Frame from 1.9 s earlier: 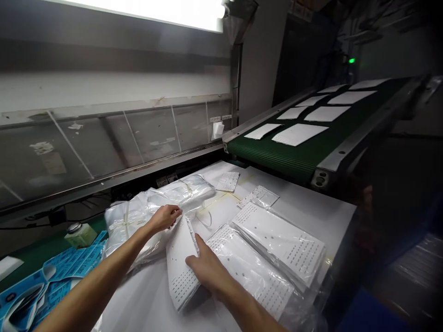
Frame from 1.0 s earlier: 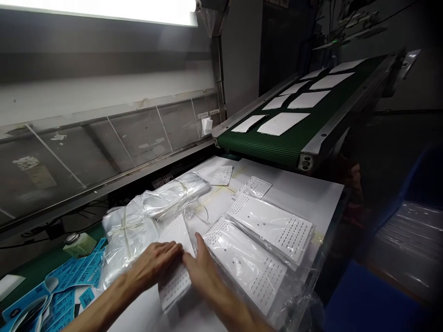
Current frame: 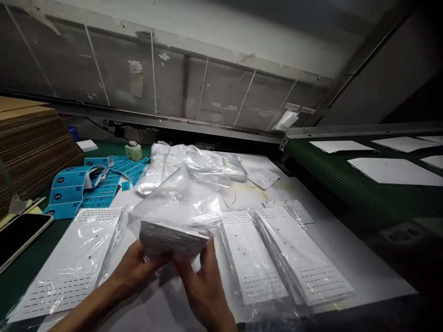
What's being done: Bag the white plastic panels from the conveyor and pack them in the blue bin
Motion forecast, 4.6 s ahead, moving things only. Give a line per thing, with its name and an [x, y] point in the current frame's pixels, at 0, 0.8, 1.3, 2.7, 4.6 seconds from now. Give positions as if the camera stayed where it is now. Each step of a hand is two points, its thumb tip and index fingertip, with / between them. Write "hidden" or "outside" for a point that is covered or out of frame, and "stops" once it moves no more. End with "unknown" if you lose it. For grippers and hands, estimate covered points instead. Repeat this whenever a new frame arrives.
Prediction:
white plastic panel pair: [173, 240] [181, 260] [230, 234] [256, 253] [256, 253]
clear plastic bag: [173, 223] [181, 267] [230, 241] [256, 255] [256, 255]
white plastic panel pair: [395, 171] [395, 171] [395, 171] [395, 171] [174, 243]
left hand: [169, 255]/[169, 246] [174, 252]/[184, 256] [245, 260]/[240, 241] unknown
right hand: [183, 258]/[197, 228] [198, 284]/[215, 257] [276, 269]/[275, 251] [366, 228]/[357, 216] [193, 275]/[176, 260]

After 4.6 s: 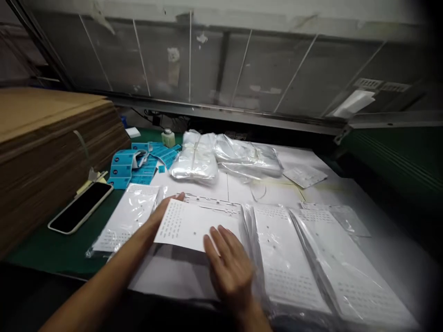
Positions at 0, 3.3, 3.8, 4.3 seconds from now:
white plastic panel pair: [201, 224] hidden hidden [238, 204]
clear plastic bag: [244, 172] [244, 184] [244, 185] [248, 176]

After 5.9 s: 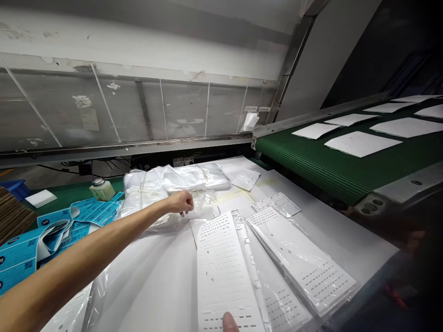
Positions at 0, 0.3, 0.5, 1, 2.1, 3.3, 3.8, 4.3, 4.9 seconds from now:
white plastic panel pair: hidden [216, 255] [207, 238] [200, 237] [203, 236] [207, 218] [200, 224] [190, 231] [139, 302]
clear plastic bag: [199, 205] [205, 203] [201, 202] [202, 207] [203, 206] [203, 197] [199, 203] [187, 211] [133, 288]
left hand: [193, 210]/[192, 211] [193, 219]/[193, 217] [191, 221]/[194, 221] [190, 207]/[190, 209] [196, 198]/[194, 202] [195, 193]/[190, 199] [196, 204]/[190, 208] [169, 256]/[169, 263] [96, 287]/[110, 261]

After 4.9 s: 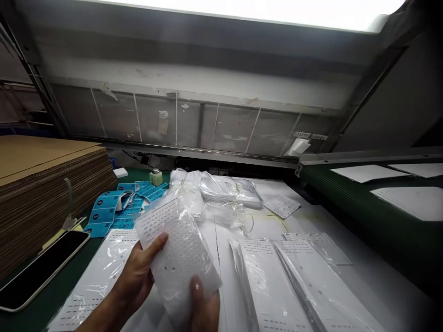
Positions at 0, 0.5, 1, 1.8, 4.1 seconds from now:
white plastic panel pair: [179, 258] [192, 278] [180, 271] [233, 279] [269, 313]
clear plastic bag: [176, 247] [192, 262] [180, 274] [233, 287] [270, 316]
white plastic panel pair: [412, 202] [412, 202] [412, 202] [412, 202] [248, 246]
left hand: [163, 231]/[166, 223] [176, 302]/[182, 274] [179, 262]/[179, 258] [249, 281]/[250, 271] [224, 200]/[230, 226]
right hand: [205, 275]/[212, 261] [193, 291]/[198, 275] [181, 328]/[201, 281] [296, 301]/[281, 268] [323, 281]/[301, 249]

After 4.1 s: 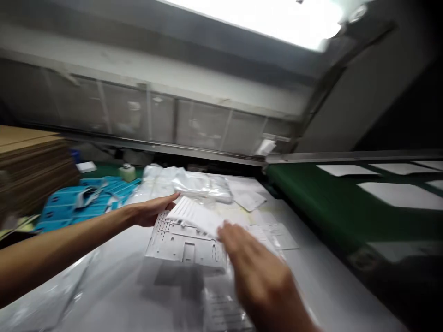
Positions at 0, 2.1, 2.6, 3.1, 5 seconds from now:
white plastic panel pair: [190, 232] hidden hidden [116, 312] [117, 270]
clear plastic bag: hidden [198, 207] [194, 205] [188, 211] [188, 211]
left hand: [181, 192]/[186, 217] [196, 214]/[198, 218] [181, 209]/[179, 215] [109, 308]/[107, 315] [113, 233]/[122, 224]

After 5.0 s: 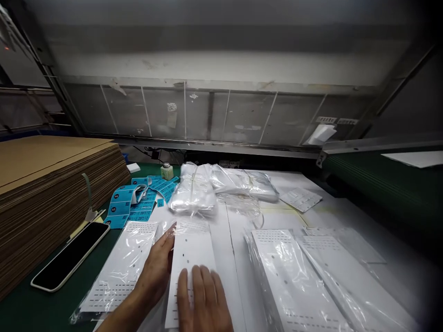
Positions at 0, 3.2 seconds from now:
white plastic panel pair: [192, 272] [252, 226]
clear plastic bag: [241, 208] [231, 215]
left hand: [178, 232]/[181, 223] [254, 235]/[238, 213]

